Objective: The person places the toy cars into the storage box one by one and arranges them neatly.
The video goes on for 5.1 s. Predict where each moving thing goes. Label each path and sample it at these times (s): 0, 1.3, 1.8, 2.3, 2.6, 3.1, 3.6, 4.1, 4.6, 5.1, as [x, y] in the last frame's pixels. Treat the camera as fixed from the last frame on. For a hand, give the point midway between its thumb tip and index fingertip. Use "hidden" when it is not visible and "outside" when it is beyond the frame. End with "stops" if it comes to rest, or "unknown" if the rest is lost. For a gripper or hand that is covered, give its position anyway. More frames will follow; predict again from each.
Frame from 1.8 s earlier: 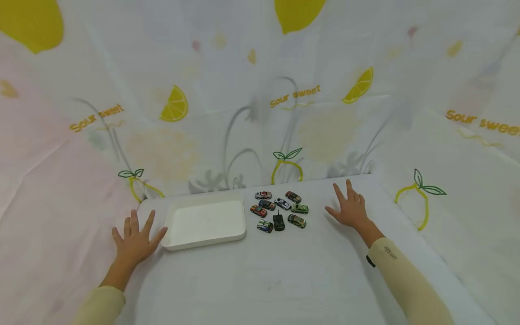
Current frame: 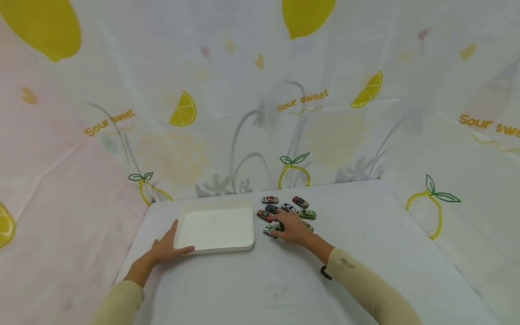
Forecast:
white, blue and green toy car: [271, 230] [271, 224] [255, 214] [231, 209] [218, 216] [201, 227] [194, 236] [191, 237] [190, 237] [186, 238]
right hand: [265, 227] [262, 225] [245, 215] [221, 211] [208, 218] [194, 230] [187, 241] stops

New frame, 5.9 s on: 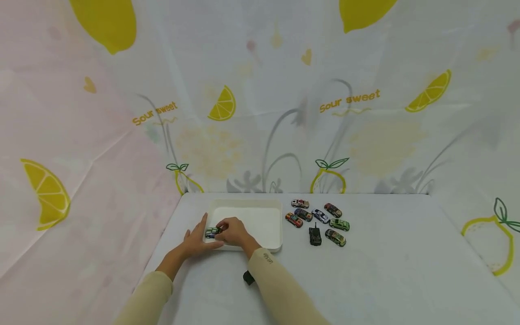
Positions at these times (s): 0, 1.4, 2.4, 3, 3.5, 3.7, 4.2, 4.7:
right hand: [211, 234] [233, 208] [265, 202] [271, 204] [294, 203] unknown

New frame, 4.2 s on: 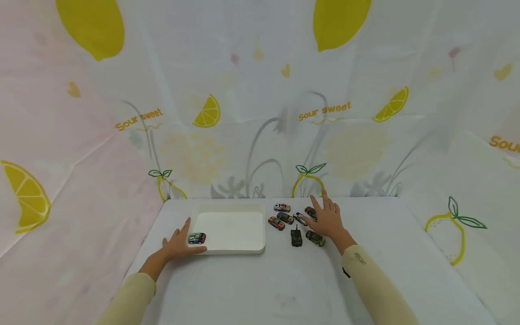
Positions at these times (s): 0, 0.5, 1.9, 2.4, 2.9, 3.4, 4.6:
bright green toy car: [319, 225] [319, 225] [320, 224] [319, 224] [323, 223] [308, 210] [270, 209]
right hand: [303, 207] [313, 210] [316, 224] [313, 228] [319, 227] [304, 214] [265, 211]

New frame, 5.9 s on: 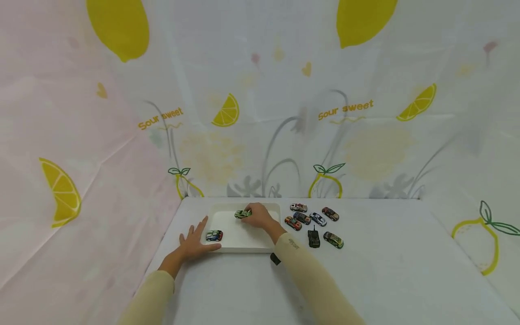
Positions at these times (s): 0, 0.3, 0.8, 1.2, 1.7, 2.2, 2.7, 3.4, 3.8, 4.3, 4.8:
bright green toy car: [243, 214] [239, 217] [234, 218] [231, 220] [223, 225] [220, 225] stops
right hand: [238, 218] [234, 221] [230, 223] [227, 224] [219, 227] [220, 226] [219, 226] [218, 225] [224, 213] [262, 208] [300, 208]

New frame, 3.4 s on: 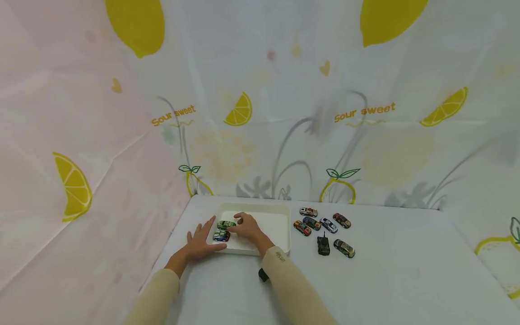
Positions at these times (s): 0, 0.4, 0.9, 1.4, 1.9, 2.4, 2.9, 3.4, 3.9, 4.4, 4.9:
olive green and black toy car: [344, 248] [344, 248] [344, 248] [344, 248] [344, 248] [344, 248] [344, 248] [344, 248] [345, 247] [349, 242] [330, 217]
right hand: [226, 224] [232, 213] [271, 210] [310, 213] [335, 220] [348, 220] [352, 226] [341, 241] [336, 249] [342, 245] [324, 221]

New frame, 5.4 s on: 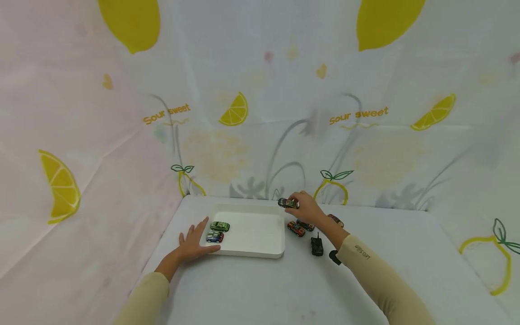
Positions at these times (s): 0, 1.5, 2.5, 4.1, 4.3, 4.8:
olive green and black toy car: [288, 203] [234, 214] [226, 216] hidden [225, 217] [225, 218]
right hand: [283, 207] [234, 217] [225, 217] unknown

